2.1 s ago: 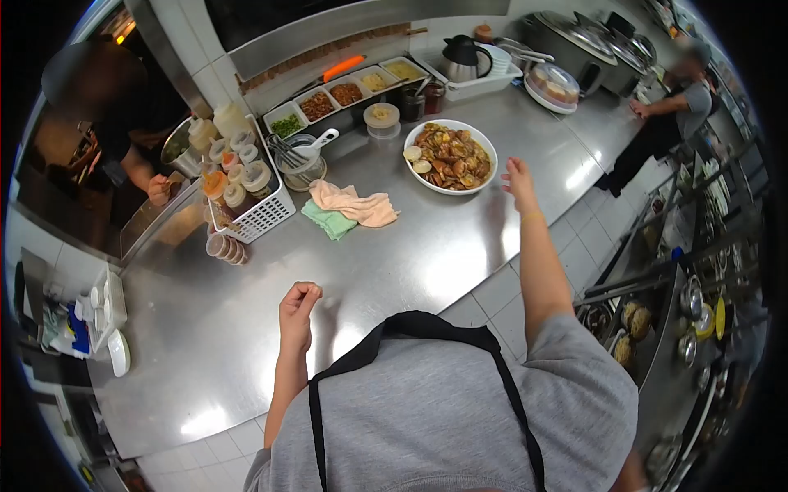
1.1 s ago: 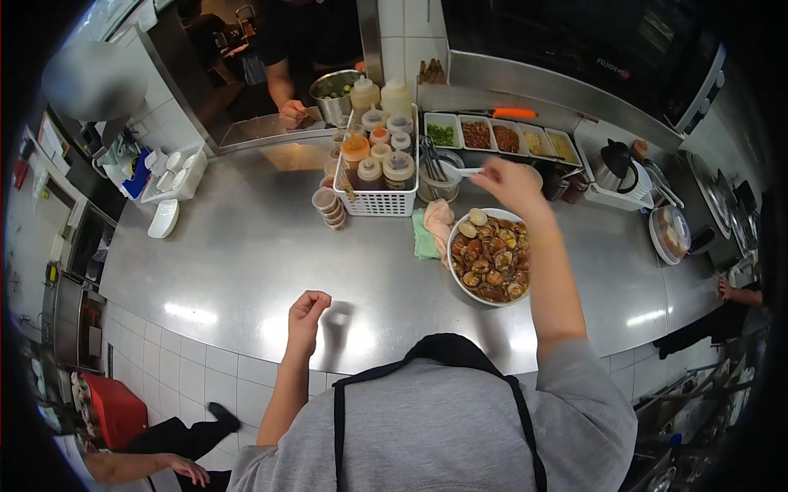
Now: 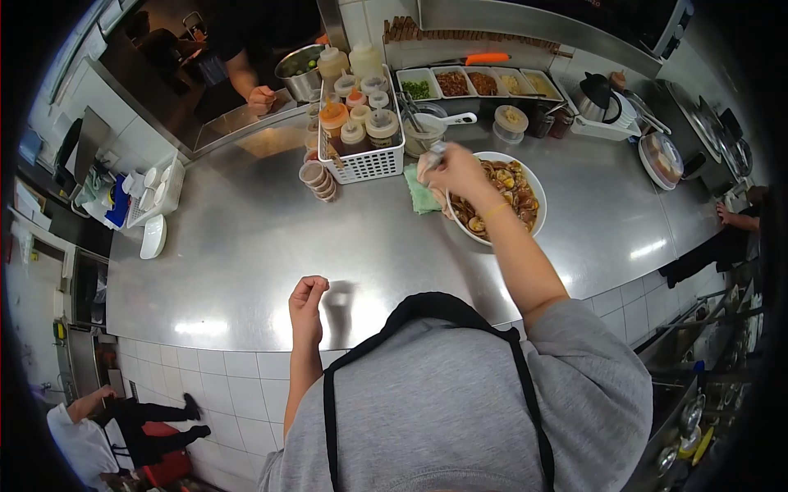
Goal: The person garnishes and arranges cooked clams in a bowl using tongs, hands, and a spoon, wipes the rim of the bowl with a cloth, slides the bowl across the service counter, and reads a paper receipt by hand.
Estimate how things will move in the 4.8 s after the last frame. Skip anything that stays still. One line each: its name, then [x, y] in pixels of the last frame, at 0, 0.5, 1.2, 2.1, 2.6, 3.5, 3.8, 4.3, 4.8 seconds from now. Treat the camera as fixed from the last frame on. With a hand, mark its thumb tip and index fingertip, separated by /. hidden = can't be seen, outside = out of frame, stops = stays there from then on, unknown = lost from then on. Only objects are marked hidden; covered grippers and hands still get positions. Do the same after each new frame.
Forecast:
metal tongs: [436, 155] [493, 137] [500, 140] [176, 437] hidden [167, 386] [427, 211] [477, 160] [467, 159]
empty pale clam shell: [495, 171] [467, 169] [443, 168] [214, 490] outside hidden hidden hidden hidden
left hand: [323, 280]/[326, 283] [330, 278]/[333, 281] [311, 316]/[314, 318] outside outside outside [249, 452]/[254, 452] [317, 351]/[320, 353] [303, 288]/[307, 291]
right hand: [431, 174]/[440, 161] [484, 146]/[488, 140] [483, 148]/[488, 137] [184, 445]/[176, 441] unknown

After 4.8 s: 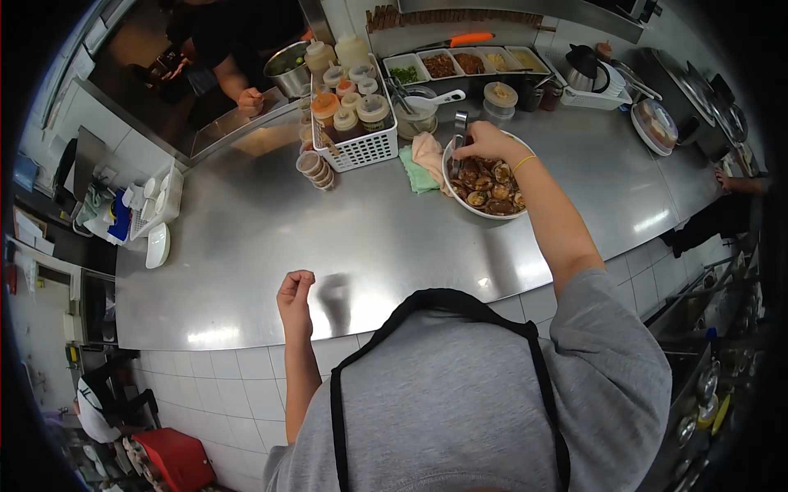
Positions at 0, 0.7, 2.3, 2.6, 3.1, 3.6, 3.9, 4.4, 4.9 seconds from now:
metal tongs: [459, 135] [531, 135] [514, 105] [483, 112] [494, 111] [474, 113] [496, 103] [557, 148] [510, 129]
left hand: [309, 273]/[313, 277] [347, 265]/[351, 269] [366, 255]/[370, 259] [362, 262]/[364, 265] [368, 257]/[371, 259] [368, 258]/[371, 260] [371, 259]/[373, 261] [374, 256]/[376, 259] [381, 257]/[383, 259]
right hand: [461, 155]/[466, 146] [522, 149]/[522, 141] [507, 121]/[509, 112] [483, 130]/[483, 122] [490, 126]/[490, 119] [472, 130]/[473, 123] [488, 118]/[490, 114] [548, 158]/[549, 150] [504, 148]/[504, 141]

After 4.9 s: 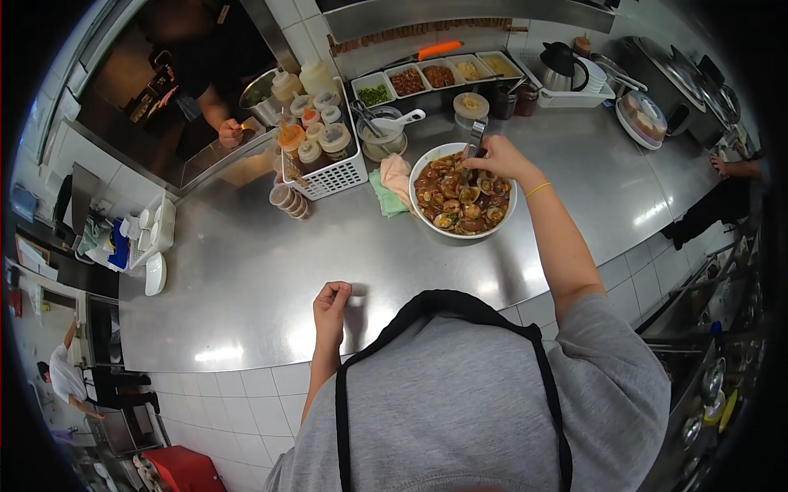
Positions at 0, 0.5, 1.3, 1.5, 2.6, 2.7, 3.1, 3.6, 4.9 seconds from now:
metal tongs: [474, 144] [485, 138] [508, 194] [504, 195] [502, 124] [505, 124] [484, 150] [483, 153] [442, 173]
right hand: [469, 165]/[470, 157] [480, 161]/[481, 152] [499, 207]/[501, 193] [497, 214]/[498, 202] [495, 135]/[495, 131] [497, 134]/[497, 131] [472, 167]/[471, 160] [473, 172]/[473, 165] [442, 196]/[438, 186]

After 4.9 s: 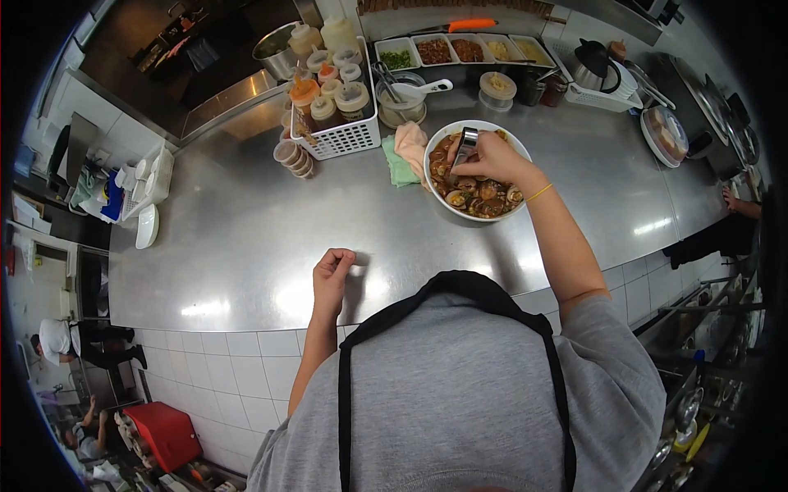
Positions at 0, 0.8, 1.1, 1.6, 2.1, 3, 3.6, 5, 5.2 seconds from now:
metal tongs: [464, 149] [482, 160] [500, 189] [520, 188] [521, 193] [522, 113] [532, 109] [524, 142] [533, 152]
right hand: [460, 173]/[458, 162] [474, 179]/[474, 164] [490, 205]/[491, 190] [510, 203]/[510, 188] [508, 211]/[509, 197] [510, 125]/[510, 117] [520, 126]/[520, 115] [518, 161]/[519, 152] [523, 166]/[524, 156]

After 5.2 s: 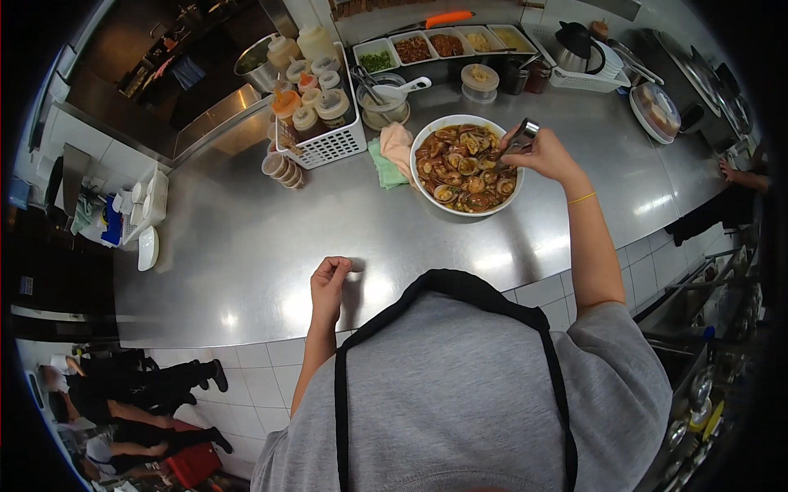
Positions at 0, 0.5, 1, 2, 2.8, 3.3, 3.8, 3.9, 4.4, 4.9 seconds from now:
metal tongs: [517, 141] [508, 134] [521, 122] [518, 117] [529, 113] [514, 123] [528, 124] [521, 126] [373, 52] [371, 87]
left hand: [348, 261]/[351, 262] [349, 260]/[352, 262] [349, 261]/[352, 262] [348, 261]/[350, 263] [349, 262]/[350, 263] [348, 260]/[351, 262] [349, 262]/[351, 262] [348, 262]/[351, 262] [331, 271]/[334, 271] [319, 272]/[323, 274]
right hand: [508, 157]/[509, 147] [500, 154]/[501, 146] [512, 141]/[513, 130] [509, 125]/[511, 123] [520, 120]/[522, 115] [503, 135]/[503, 128] [513, 134]/[517, 120] [509, 139]/[513, 124] [360, 73]/[382, 63] [364, 59]/[368, 58]

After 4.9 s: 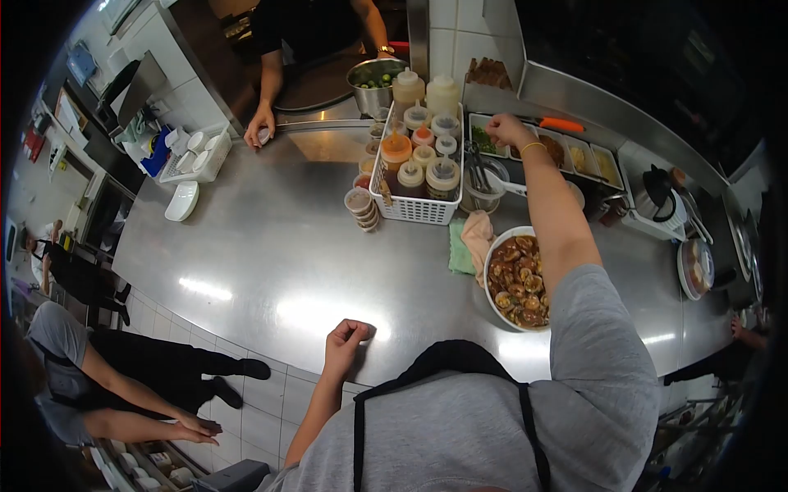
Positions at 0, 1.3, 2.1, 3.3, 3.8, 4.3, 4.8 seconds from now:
left hand: [364, 326]/[367, 329] [320, 364]/[321, 368] [327, 366]/[327, 369] [328, 379]/[327, 381] [332, 389]/[331, 393] [331, 376]/[329, 371] [334, 370]/[336, 371]
right hand: [481, 135]/[482, 135] [547, 175]/[547, 172] [557, 243]/[554, 239] [557, 183]/[562, 173] [631, 200]/[636, 198] [652, 218]/[653, 219] [650, 233]/[650, 234]

